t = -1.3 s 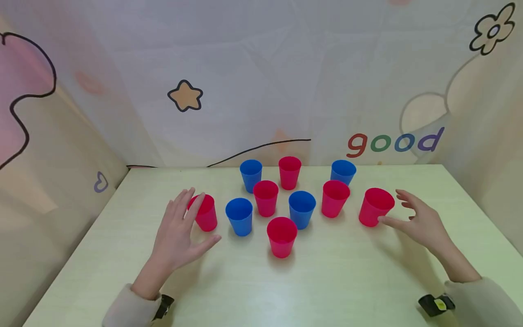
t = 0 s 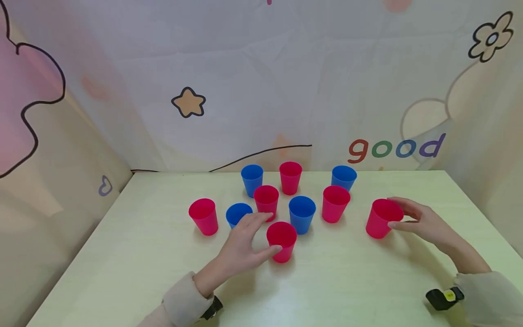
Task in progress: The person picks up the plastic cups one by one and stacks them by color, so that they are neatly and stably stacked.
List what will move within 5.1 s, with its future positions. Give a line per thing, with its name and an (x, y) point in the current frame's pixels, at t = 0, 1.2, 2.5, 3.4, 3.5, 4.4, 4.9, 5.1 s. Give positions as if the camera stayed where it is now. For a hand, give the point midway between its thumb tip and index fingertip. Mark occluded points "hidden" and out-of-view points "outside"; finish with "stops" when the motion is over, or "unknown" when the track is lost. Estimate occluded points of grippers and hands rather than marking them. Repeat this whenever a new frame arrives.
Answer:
red plastic cup: (281, 242) (290, 234) (333, 203) (361, 187) (362, 187) (385, 189) (387, 195) (386, 198)
left hand: (279, 227) (294, 224) (334, 193) (358, 177) (359, 177) (383, 179) (383, 183) (384, 187)

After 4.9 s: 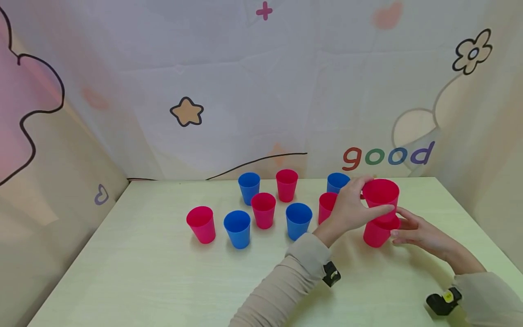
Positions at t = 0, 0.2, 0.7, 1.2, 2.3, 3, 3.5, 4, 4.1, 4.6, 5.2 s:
red plastic cup: (380, 201) (380, 204) (381, 209) (382, 213) (383, 222) stops
left hand: (377, 189) (377, 193) (378, 198) (376, 201) (376, 209) (363, 208) (350, 210) (333, 219) (329, 221) (306, 226) (265, 221)

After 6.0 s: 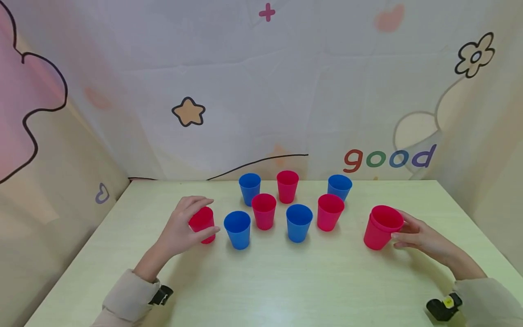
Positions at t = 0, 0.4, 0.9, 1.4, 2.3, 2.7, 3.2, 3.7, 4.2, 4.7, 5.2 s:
red plastic cup: (203, 224) (203, 224) (203, 224) (202, 224) (201, 224) (198, 221) (199, 220) (213, 223) (220, 220) (234, 217) (248, 213)
left hand: (221, 212) (210, 211) (206, 212) (207, 214) (206, 213) (204, 209) (204, 208) (217, 210) (223, 208) (236, 205) (249, 200)

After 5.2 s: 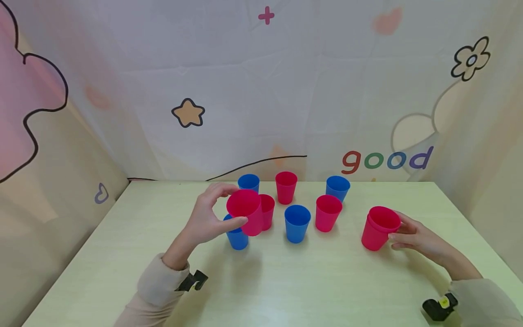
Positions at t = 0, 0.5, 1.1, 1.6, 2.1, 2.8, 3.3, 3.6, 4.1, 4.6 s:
red plastic cup: (246, 213) (261, 206) (278, 194) (289, 195) (303, 194) (317, 193) (327, 192) (338, 192) (342, 195) (350, 196)
left hand: (247, 201) (261, 195) (277, 183) (287, 183) (301, 181) (313, 181) (324, 180) (333, 180) (337, 183) (344, 183)
right hand: (380, 220) (380, 219) (380, 219) (380, 220) (381, 220) (380, 220) (380, 219) (381, 220) (387, 215) (390, 213)

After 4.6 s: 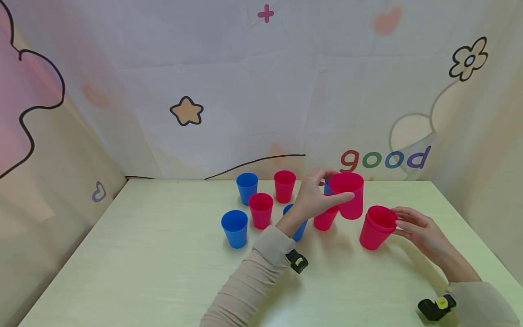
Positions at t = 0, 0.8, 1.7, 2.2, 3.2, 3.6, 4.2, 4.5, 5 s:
red plastic cup: (348, 195) (368, 195) (381, 198) (383, 205) (382, 216) stops
left hand: (342, 182) (362, 181) (376, 184) (378, 192) (378, 204) (377, 207) (368, 205) (358, 201) (339, 195)

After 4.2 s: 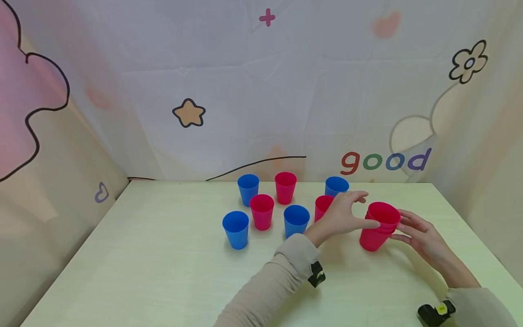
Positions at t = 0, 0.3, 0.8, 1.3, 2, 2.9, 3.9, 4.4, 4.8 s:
red plastic cup: (323, 207) (323, 207) (323, 207) (323, 207) (328, 215) (331, 212) (341, 205) (349, 200) (360, 191)
left hand: (369, 206) (359, 203) (339, 197) (327, 199) (327, 201) (329, 200) (338, 194) (345, 190) (352, 183)

